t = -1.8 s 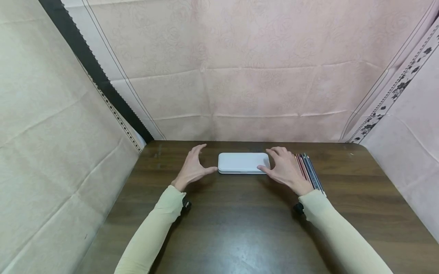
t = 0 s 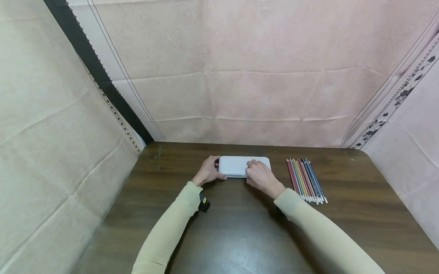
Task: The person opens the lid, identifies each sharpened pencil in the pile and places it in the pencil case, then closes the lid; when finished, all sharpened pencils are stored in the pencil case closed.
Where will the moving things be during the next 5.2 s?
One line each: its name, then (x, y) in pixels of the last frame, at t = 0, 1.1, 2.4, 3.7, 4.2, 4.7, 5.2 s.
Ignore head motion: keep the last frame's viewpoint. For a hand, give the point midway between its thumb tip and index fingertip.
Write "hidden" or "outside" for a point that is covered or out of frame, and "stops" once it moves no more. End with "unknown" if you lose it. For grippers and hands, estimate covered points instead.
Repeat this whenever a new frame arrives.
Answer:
white pencil case lid: (244, 165) (243, 162) (244, 146) stops
right hand: (248, 175) (252, 170) (265, 142) (305, 163) (315, 179) (318, 180) (322, 181)

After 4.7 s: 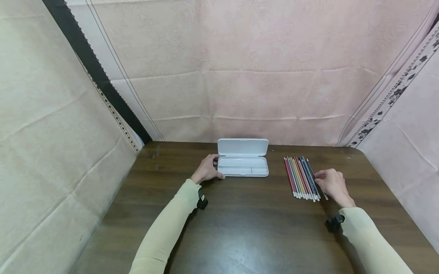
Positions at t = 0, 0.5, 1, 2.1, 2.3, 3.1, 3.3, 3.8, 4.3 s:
white pencil: (317, 179) (318, 178) (308, 169) (255, 162) (251, 162) (242, 163) stops
right hand: (314, 178) (318, 179) (307, 172) (260, 163) (255, 163) (246, 164) (246, 164) (244, 165) (248, 161)

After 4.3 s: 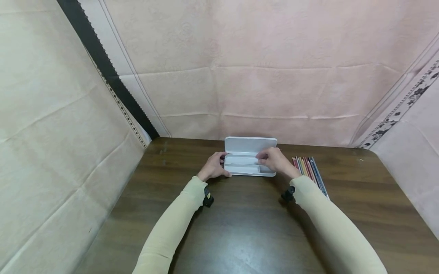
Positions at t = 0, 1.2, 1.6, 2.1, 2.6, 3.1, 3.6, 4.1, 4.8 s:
dark blue pencil: (321, 180) (321, 180) (321, 180) (320, 179) (321, 179) (321, 180) (314, 175) (295, 172) (261, 166)
right hand: (256, 160) (308, 171) (318, 181) (321, 183) (322, 185) (321, 184) (313, 181) (295, 177) (267, 168)

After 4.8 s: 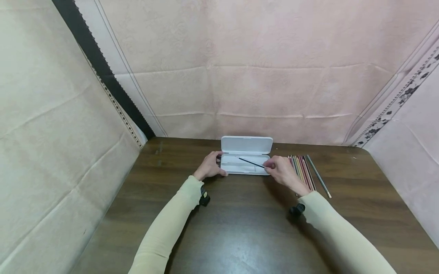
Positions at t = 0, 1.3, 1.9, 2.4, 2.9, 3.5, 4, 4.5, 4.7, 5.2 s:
dark blue pencil: (257, 165) (245, 162) stops
right hand: (263, 167) (250, 161) (250, 161) (254, 157) (269, 157) (290, 164) (304, 176) (310, 182) (311, 183) (313, 187)

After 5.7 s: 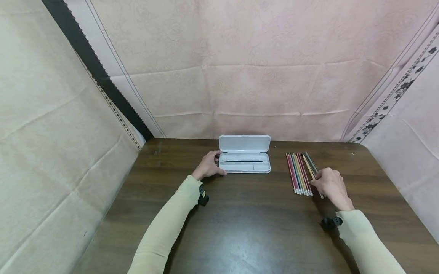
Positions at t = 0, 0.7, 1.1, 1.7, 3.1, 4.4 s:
yellow pencil: (313, 176) (306, 170) (286, 165) (260, 159) (243, 158) (244, 160)
right hand: (313, 182) (306, 176) (291, 170) (266, 162) (249, 158) (251, 156)

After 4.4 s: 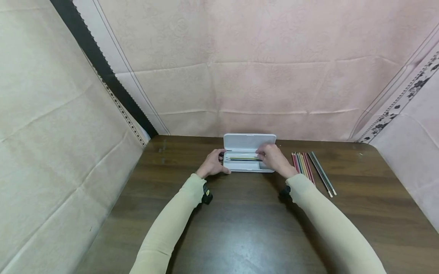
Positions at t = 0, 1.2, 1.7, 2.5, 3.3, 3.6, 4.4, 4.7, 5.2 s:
light orange pencil: (307, 174) (307, 174) (307, 174) (307, 174) (308, 174) (309, 174) (303, 172) (295, 170) (280, 168)
right hand: (256, 155) (290, 159) (301, 169) (308, 177) (309, 182) (308, 182) (301, 177) (295, 175) (283, 171)

